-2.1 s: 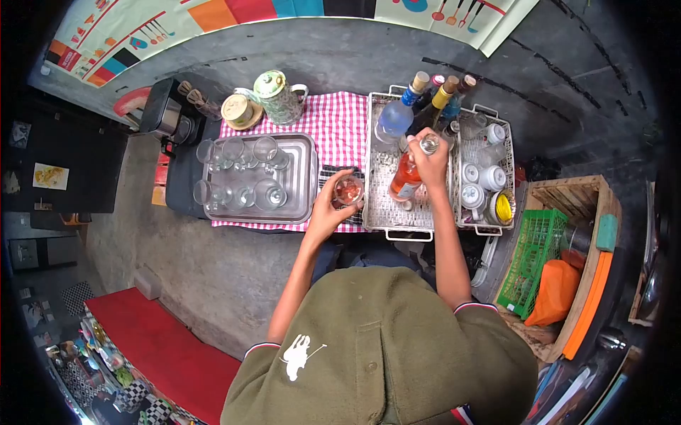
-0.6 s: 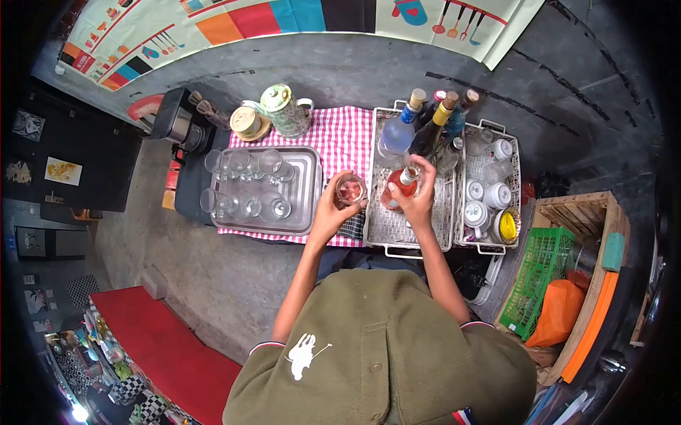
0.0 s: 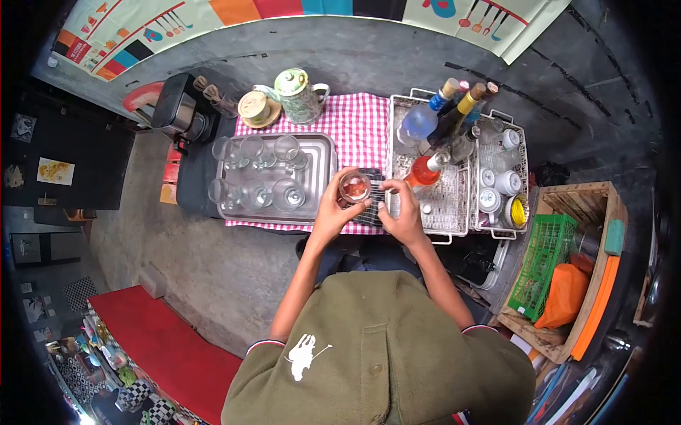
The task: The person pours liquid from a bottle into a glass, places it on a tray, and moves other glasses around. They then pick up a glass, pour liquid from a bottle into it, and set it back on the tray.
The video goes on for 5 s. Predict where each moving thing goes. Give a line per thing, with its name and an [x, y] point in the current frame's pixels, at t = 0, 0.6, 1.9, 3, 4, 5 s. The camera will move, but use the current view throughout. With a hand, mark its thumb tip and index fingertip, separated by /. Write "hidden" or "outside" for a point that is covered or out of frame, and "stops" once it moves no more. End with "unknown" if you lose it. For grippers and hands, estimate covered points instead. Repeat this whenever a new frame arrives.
small clear tumbler glass: [354, 187] [274, 212] [234, 185] [225, 155] [196, 152] [170, 155]
clear stemmed glass: [226, 151] [226, 151] [226, 151] [227, 152] [196, 143] [176, 159]
left hand: [370, 204]/[356, 169] [279, 229]/[269, 189] [232, 204]/[225, 168] [231, 168]/[223, 141] [203, 155]/[198, 130] [184, 179]/[181, 142]
right hand: [381, 206]/[386, 186] [275, 231]/[288, 194] [229, 200]/[237, 169] [217, 167]/[229, 142] [187, 165]/[203, 139] [166, 171]/[175, 140]

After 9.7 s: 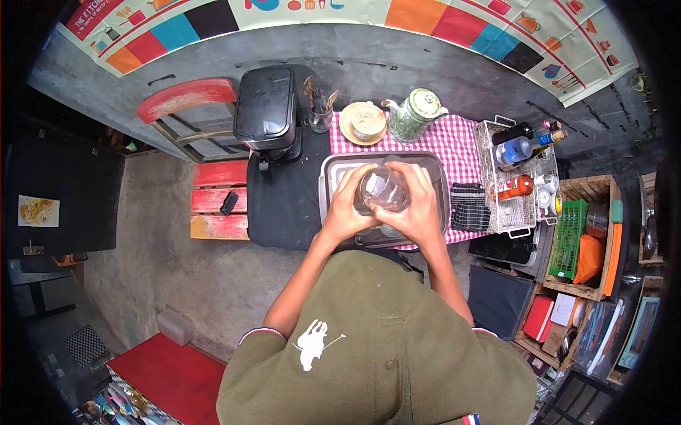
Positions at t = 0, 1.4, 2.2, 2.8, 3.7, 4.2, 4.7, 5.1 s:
small clear tumbler glass: [385, 188] [383, 182] [387, 183] [388, 182] [394, 184] [397, 179] [403, 175] [409, 177]
clear stemmed glass: hidden [361, 188] [365, 188] [366, 188] [371, 187] [374, 188] [371, 186] [354, 172]
right hand: [377, 206]/[391, 167] [375, 200]/[388, 162] [376, 202]/[389, 164] [379, 201]/[390, 163] [382, 201]/[402, 174] [382, 190]/[407, 168] [392, 179]/[407, 170] [407, 176]/[407, 167]

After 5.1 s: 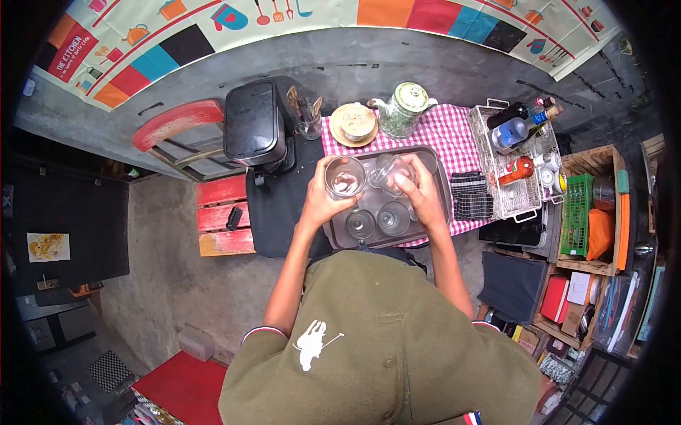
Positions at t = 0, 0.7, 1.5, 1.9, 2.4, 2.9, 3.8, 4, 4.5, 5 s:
small clear tumbler glass: [398, 177] [404, 185] [416, 195] [419, 199] [442, 208] [493, 229] [500, 190] [505, 182] [510, 168] [511, 170]
left hand: [359, 196]/[339, 157] [357, 188]/[343, 155] [357, 190]/[345, 157] [356, 191]/[345, 155] [339, 179]/[333, 170] [484, 253]/[483, 215] [507, 204]/[499, 179] [510, 197]/[505, 172] [515, 179]/[508, 155] [517, 181]/[507, 158]
right hand: [395, 177]/[395, 167] [398, 186]/[405, 171] [411, 196]/[415, 184] [416, 200]/[421, 187] [438, 209]/[444, 194] [488, 245]/[498, 217] [529, 198]/[527, 198] [531, 190]/[529, 189] [538, 172]/[544, 164] [528, 157]/[531, 157]

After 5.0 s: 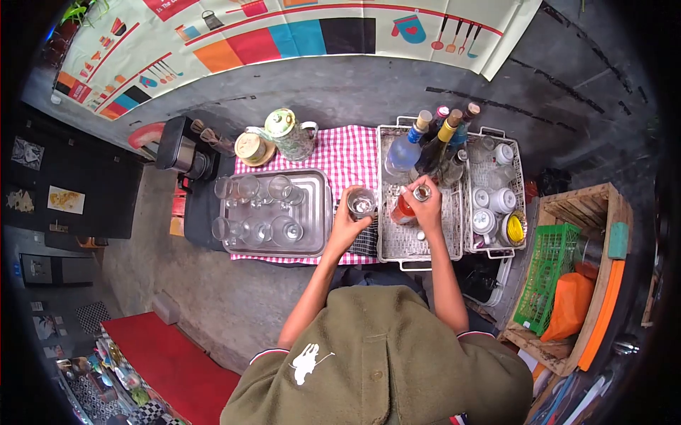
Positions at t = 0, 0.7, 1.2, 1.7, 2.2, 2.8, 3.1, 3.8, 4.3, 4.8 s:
bottle of red liquid: [406, 206] [407, 206] [406, 205] [413, 214] [419, 236] [441, 260] [446, 266] [455, 272] [458, 275] [462, 273]
small clear tumbler glass: [362, 203] [368, 210] [370, 214] [366, 218] [365, 220] [369, 225] [372, 227] [380, 230] [386, 232] [391, 230]
left hand: [371, 217]/[361, 187] [376, 225]/[367, 195] [378, 228]/[368, 197] [376, 233]/[363, 201] [376, 234]/[364, 201] [377, 239]/[368, 206] [378, 241]/[372, 208] [385, 245]/[380, 213] [389, 245]/[387, 215] [394, 243]/[393, 214]
right hand: [402, 189]/[411, 189] [400, 185]/[411, 190] [404, 179]/[414, 191] [398, 194]/[410, 199] [386, 214]/[395, 211] [383, 238]/[388, 231] [380, 244]/[390, 236] [387, 246]/[398, 237] [391, 248]/[403, 237] [392, 248]/[409, 235]

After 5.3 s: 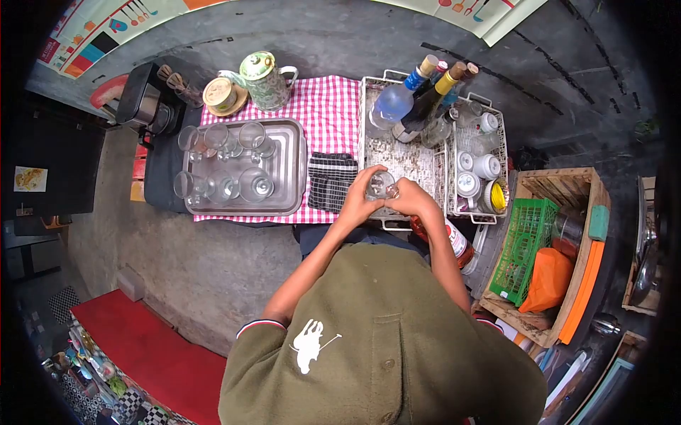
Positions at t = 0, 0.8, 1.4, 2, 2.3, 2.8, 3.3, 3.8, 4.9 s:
bottle of red liquid: [449, 238] [448, 242] [448, 243] [447, 244] [443, 242] [425, 234] [447, 214] [428, 173] [401, 158]
small clear tumbler glass: [381, 185] [380, 189] [380, 191] [380, 191] [378, 188] [373, 179] [365, 170] [356, 169] [351, 162]
left hand: [384, 202]/[383, 168] [383, 204]/[382, 172] [381, 207]/[382, 174] [381, 207]/[382, 173] [380, 205]/[382, 170] [379, 196]/[377, 161] [375, 189]/[370, 152] [369, 187]/[360, 151] [365, 179]/[352, 145]
right hand: [381, 205]/[396, 195] [379, 207]/[396, 199] [379, 209]/[395, 202] [381, 208]/[397, 201] [382, 205]/[396, 199] [391, 200]/[399, 197] [427, 178]/[439, 185] [425, 131]/[433, 145] [399, 131]/[407, 136]

